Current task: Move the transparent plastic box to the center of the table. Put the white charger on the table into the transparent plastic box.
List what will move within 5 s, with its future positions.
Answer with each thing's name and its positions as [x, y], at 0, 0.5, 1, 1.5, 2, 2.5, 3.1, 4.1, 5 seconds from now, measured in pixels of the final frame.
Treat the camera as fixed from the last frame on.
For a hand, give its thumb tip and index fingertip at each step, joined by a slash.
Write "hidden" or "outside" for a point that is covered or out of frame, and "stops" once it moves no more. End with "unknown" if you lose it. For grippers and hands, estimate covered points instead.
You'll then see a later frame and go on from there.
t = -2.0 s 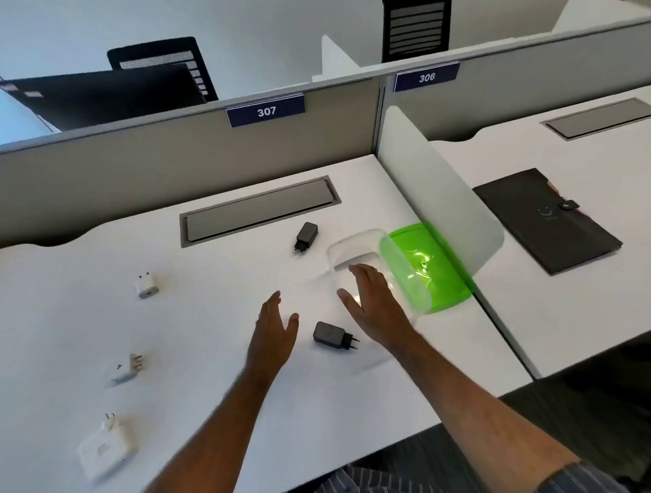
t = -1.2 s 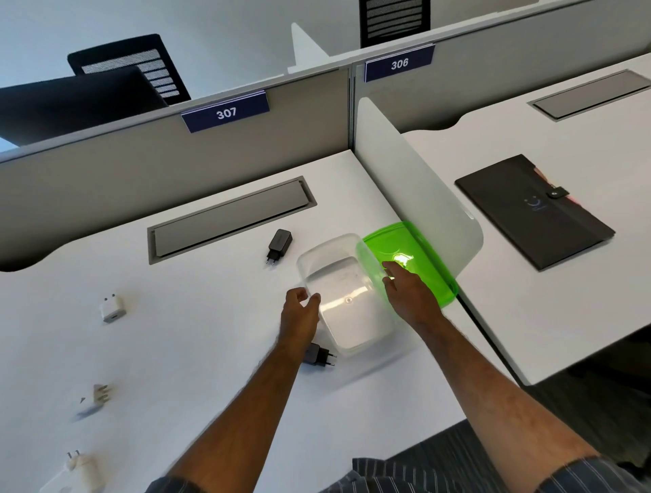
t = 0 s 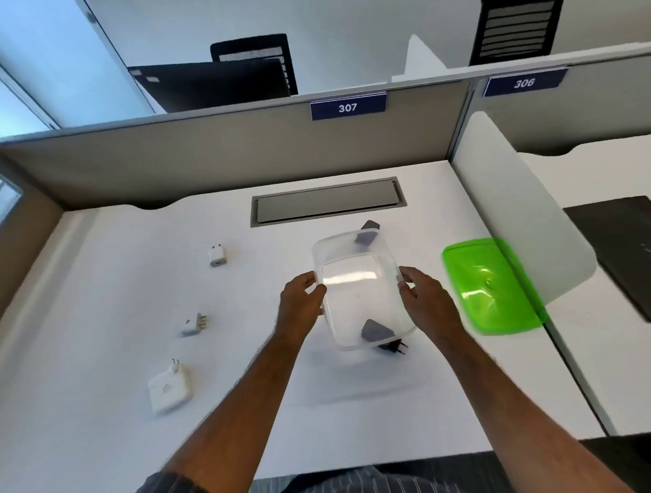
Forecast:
transparent plastic box: [361, 289] [302, 306] [274, 328] stops
large square white charger: [169, 389] [169, 389] [169, 389] [169, 389] [169, 389] [169, 389] [165, 388] [238, 332] [257, 369]
left hand: [325, 282]/[321, 272] [262, 307]/[265, 292] [236, 326]/[241, 311] [228, 319]/[224, 306] [152, 362]/[141, 349] [137, 397]/[121, 381] [138, 398]/[118, 380] [158, 383]/[147, 364] [181, 370]/[166, 353]
right hand: [400, 285]/[397, 272] [339, 303]/[337, 291] [306, 330]/[307, 320] [300, 330]/[310, 309] [210, 350]/[212, 329] [165, 395]/[174, 357] [173, 407]/[160, 368] [243, 357]/[241, 315] [262, 389]/[259, 349]

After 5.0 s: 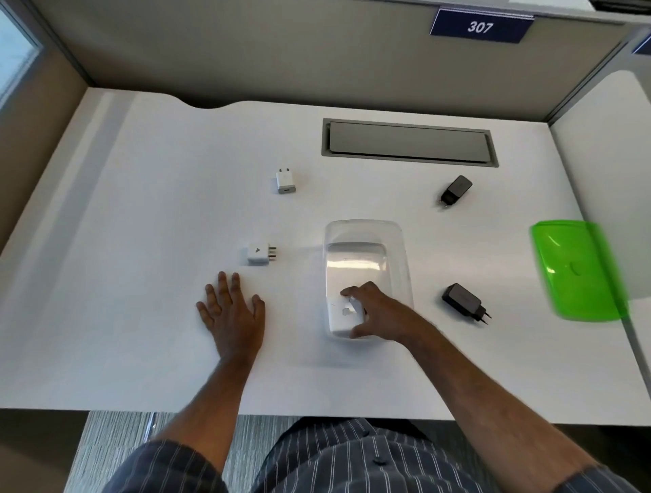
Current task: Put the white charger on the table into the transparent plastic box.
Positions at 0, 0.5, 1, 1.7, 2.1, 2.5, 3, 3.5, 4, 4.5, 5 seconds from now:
white three-pin charger: [259, 253] [259, 253] [259, 253] [258, 250] [257, 252] [269, 236] [345, 246] [340, 280] [337, 285] stops
right hand: [351, 336]/[344, 295] [351, 330]/[342, 298] [329, 261]/[332, 253] [261, 258]/[263, 240] [258, 259]/[262, 244] [271, 251]/[273, 230] [345, 262]/[347, 242] [341, 293]/[341, 275] [337, 296]/[338, 276] [350, 298]/[339, 273] [343, 225]/[335, 226]

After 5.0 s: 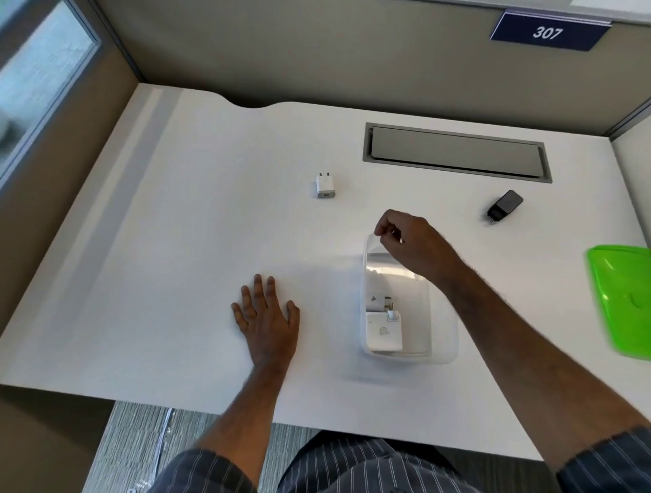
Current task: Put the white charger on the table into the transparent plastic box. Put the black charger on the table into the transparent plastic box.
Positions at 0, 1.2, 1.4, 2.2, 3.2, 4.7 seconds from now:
small white two-pin charger: [324, 186] [321, 184] [323, 182] [390, 222] [376, 277] [375, 279]
left hand: [287, 306]/[267, 282] [286, 305]/[266, 280] [286, 305]/[266, 281] [287, 305]/[267, 281] [287, 306]/[267, 282] [313, 317]/[291, 292]
right hand: [389, 237]/[381, 238] [324, 194]/[322, 177] [321, 192]/[322, 175] [380, 235]/[387, 208] [367, 269]/[388, 270] [501, 331]/[511, 309]

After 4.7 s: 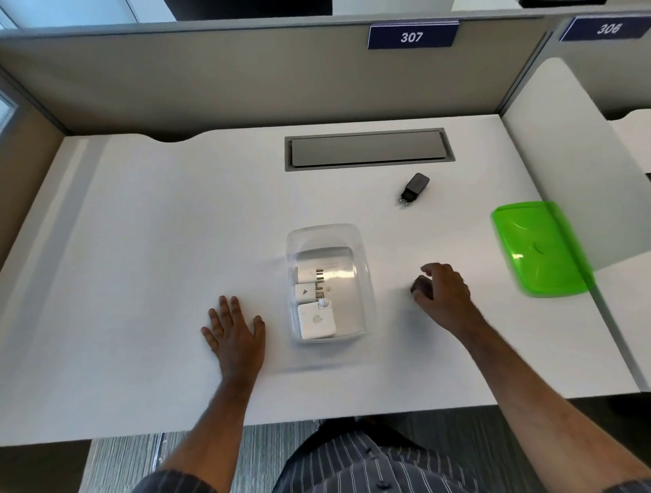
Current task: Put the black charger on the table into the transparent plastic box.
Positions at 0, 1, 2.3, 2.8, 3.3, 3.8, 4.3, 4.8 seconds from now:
larger black charger: [423, 288] [411, 251] [308, 257] stops
right hand: [420, 297]/[427, 276] [412, 265]/[415, 243] [330, 265]/[318, 253] [330, 252]/[319, 243] [381, 232]/[385, 219] [402, 211]/[423, 194] [399, 194]/[419, 175] [396, 206]/[408, 186]

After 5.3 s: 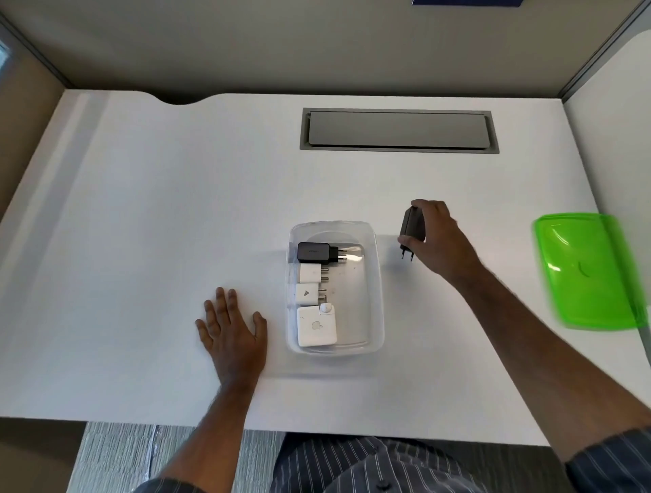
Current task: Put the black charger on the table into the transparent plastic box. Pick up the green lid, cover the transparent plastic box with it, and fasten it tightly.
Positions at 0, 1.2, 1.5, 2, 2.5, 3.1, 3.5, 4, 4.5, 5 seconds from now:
slim black charger: [412, 229] [344, 313] [343, 321] [345, 314] stops
left hand: [253, 318]/[228, 294] [253, 319]/[227, 295] [252, 318]/[226, 295] [253, 319]/[227, 295] [254, 319]/[230, 295] [264, 253]/[254, 235] [335, 244]/[319, 217] [480, 262]/[460, 229] [556, 286]/[531, 255] [572, 268]/[552, 252]
right hand: [402, 240]/[414, 206] [343, 326]/[345, 293] [341, 329]/[340, 296] [340, 299]/[336, 282] [390, 275]/[396, 269] [426, 304]/[439, 291] [471, 298]/[485, 283] [571, 304]/[574, 293] [623, 317]/[627, 307] [613, 323]/[632, 306]

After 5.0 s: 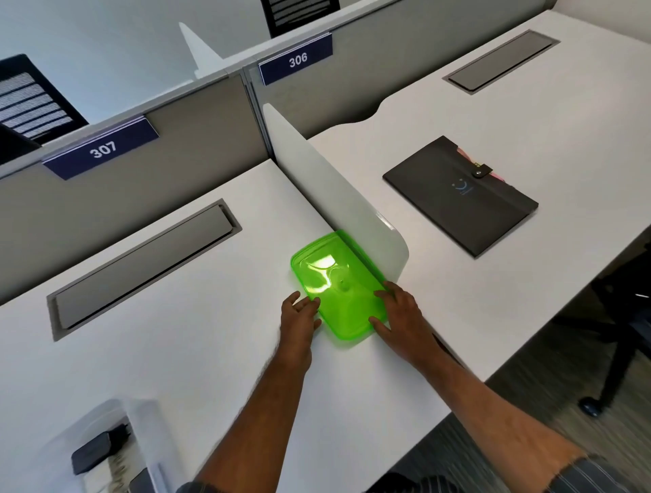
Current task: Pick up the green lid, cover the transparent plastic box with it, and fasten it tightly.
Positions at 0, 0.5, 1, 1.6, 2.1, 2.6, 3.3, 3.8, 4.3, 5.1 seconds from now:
green plastic lid: [341, 286] [304, 287] [224, 319] [95, 418] [46, 480] outside [109, 486] [112, 489] [120, 485] [119, 487]
left hand: [317, 302]/[303, 294] [278, 318]/[272, 300] [180, 357]/[173, 344] [28, 463]/outside outside outside [34, 475]/[31, 460] [45, 464]/[39, 453] [47, 467]/[40, 454] outside/[32, 474]
right hand: [373, 320]/[380, 296] [347, 317]/[355, 285] [271, 311]/[256, 301] [136, 392]/[131, 392] [75, 472]/[71, 431] [77, 473]/[80, 457] [108, 461]/[104, 441] [115, 449]/[127, 445] [54, 456]/[83, 408] [76, 450]/[91, 408]

